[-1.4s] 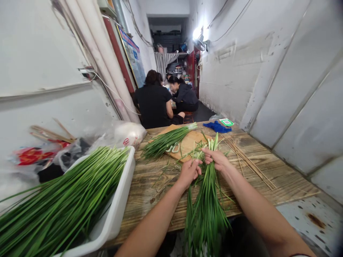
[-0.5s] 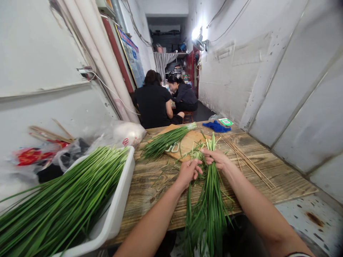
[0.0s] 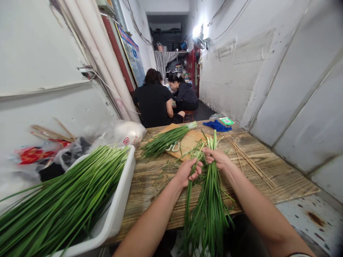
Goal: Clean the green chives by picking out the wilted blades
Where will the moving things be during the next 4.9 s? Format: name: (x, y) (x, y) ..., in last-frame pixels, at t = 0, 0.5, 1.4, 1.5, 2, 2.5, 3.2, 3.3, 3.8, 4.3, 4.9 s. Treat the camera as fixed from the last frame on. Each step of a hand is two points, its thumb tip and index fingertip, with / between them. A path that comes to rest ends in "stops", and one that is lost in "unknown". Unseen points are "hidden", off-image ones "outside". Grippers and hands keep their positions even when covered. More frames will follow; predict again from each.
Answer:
left hand: (198, 156)/(202, 165) (200, 158)/(203, 165) (200, 157)/(202, 166) (201, 157)/(203, 167) (199, 158)/(201, 166) (200, 158)/(202, 167) (200, 158)/(202, 167) (200, 158)/(202, 166) (193, 155)/(194, 161) (199, 158)/(201, 167) (197, 156)/(199, 164)
right hand: (201, 149)/(208, 153) (199, 150)/(206, 153) (204, 144)/(208, 148) (202, 147)/(209, 150) (208, 141)/(213, 146) (207, 143)/(213, 147) (205, 145)/(210, 148) stops

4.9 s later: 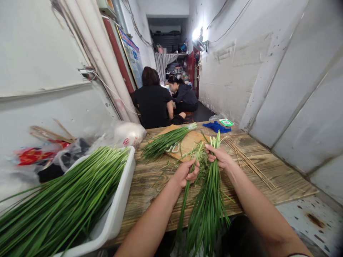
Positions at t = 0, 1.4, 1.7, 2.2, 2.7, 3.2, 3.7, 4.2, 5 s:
bunch of green chives: (211, 191) (208, 180) (213, 186) (211, 189) stops
left hand: (196, 157)/(199, 165) (196, 160)/(200, 164) (189, 158)/(192, 161) (198, 161)/(199, 164) (195, 160)/(196, 167) (194, 160)/(196, 167) (193, 159)/(197, 169) (195, 160)/(197, 169) (193, 159)/(198, 165)
right hand: (204, 146)/(208, 151) (218, 135)/(219, 141) (210, 143)/(212, 144) (198, 153)/(203, 155) (202, 149)/(207, 153) (200, 152)/(206, 153) (200, 153)/(206, 153) (202, 154)/(206, 153) (205, 144)/(210, 148)

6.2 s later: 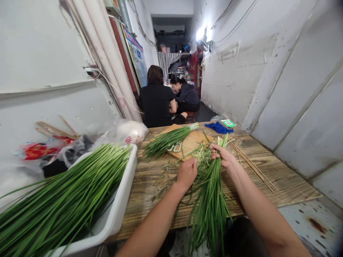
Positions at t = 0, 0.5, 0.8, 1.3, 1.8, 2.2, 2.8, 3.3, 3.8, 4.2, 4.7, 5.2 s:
bunch of green chives: (213, 188) (212, 192) (212, 192) (212, 192) (211, 186) (211, 177) (201, 186) (176, 187) (18, 157) (55, 196) (56, 196) hidden
left hand: (196, 161)/(196, 168) (198, 162)/(199, 168) (193, 158)/(196, 163) (197, 160)/(199, 165) (197, 161)/(198, 164) (191, 156)/(191, 160) (218, 171)/(216, 156) (197, 164)/(200, 159) (79, 123)/(82, 116) (105, 163)/(98, 159) (116, 172)/(106, 159) (162, 152)/(155, 137)
right hand: (209, 144)/(212, 147) (205, 146)/(206, 150) (203, 152)/(205, 151) (201, 155)/(202, 151) (210, 143)/(213, 145) (222, 134)/(225, 137) (217, 130)/(220, 134) (215, 148)/(217, 153) (215, 151)/(214, 152) (215, 152)/(215, 152) (220, 148)/(220, 148) (217, 152)/(219, 158)

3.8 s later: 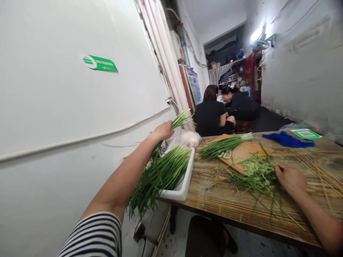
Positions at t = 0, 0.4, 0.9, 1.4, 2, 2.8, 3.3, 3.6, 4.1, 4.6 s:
bunch of green chives: (157, 144) (159, 167) (159, 168) hidden hidden hidden hidden hidden hidden hidden
bunch of green chives: (224, 146) (224, 146) (224, 146) (224, 146) (224, 145) (229, 144) (246, 192) (255, 192) (239, 199) (230, 206)
clear plastic tape strip: (245, 137) (245, 137) (245, 137) (245, 137) (242, 138) (232, 101) (236, 148) (248, 143) (229, 150) (234, 161)
left hand: (173, 131)/(174, 128) (178, 156)/(174, 153) (183, 163)/(177, 154) (213, 155)/(208, 143) (235, 148)/(233, 139) (231, 119)/(230, 124) unknown
right hand: (275, 166)/(274, 168) (276, 168)/(277, 168) (284, 164)/(285, 164) (277, 167)/(281, 175) (270, 168)/(273, 174) (276, 164)/(274, 163) (235, 174)/(235, 172) (243, 173)/(241, 171) (240, 176)/(242, 176) (262, 170)/(262, 171)

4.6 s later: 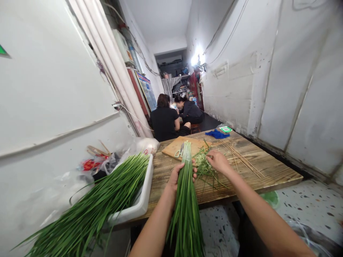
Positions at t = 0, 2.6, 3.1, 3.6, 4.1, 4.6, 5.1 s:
bunch of green chives: (186, 193) hidden hidden hidden (206, 196) (215, 204) (213, 204)
clear plastic tape strip: (187, 156) (201, 166) (202, 167) (208, 168) (218, 163) (225, 166) (214, 165)
right hand: (206, 157)/(207, 159) (207, 165)/(209, 170) (210, 171)/(204, 172) (212, 174)/(211, 183) (218, 170)/(216, 163) (228, 170)/(219, 167) (221, 178)/(224, 173)

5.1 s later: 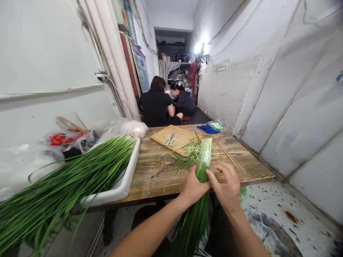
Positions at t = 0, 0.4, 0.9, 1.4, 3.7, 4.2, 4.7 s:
bunch of green chives: (198, 193) (196, 193) (199, 195) (195, 192) (183, 217) (179, 184) (188, 179)
clear plastic tape strip: (205, 157) (205, 160) (207, 163) (207, 162) hidden hidden outside
left hand: (213, 181)/(205, 170) (210, 182)/(202, 169) (214, 188)/(208, 176) (203, 188)/(207, 182) (187, 228)/(198, 229) (182, 178)/(193, 177) (193, 181)/(199, 177)
right hand: (211, 170)/(214, 166) (208, 166)/(209, 175) (227, 160)/(221, 160) (215, 163)/(212, 169) unknown

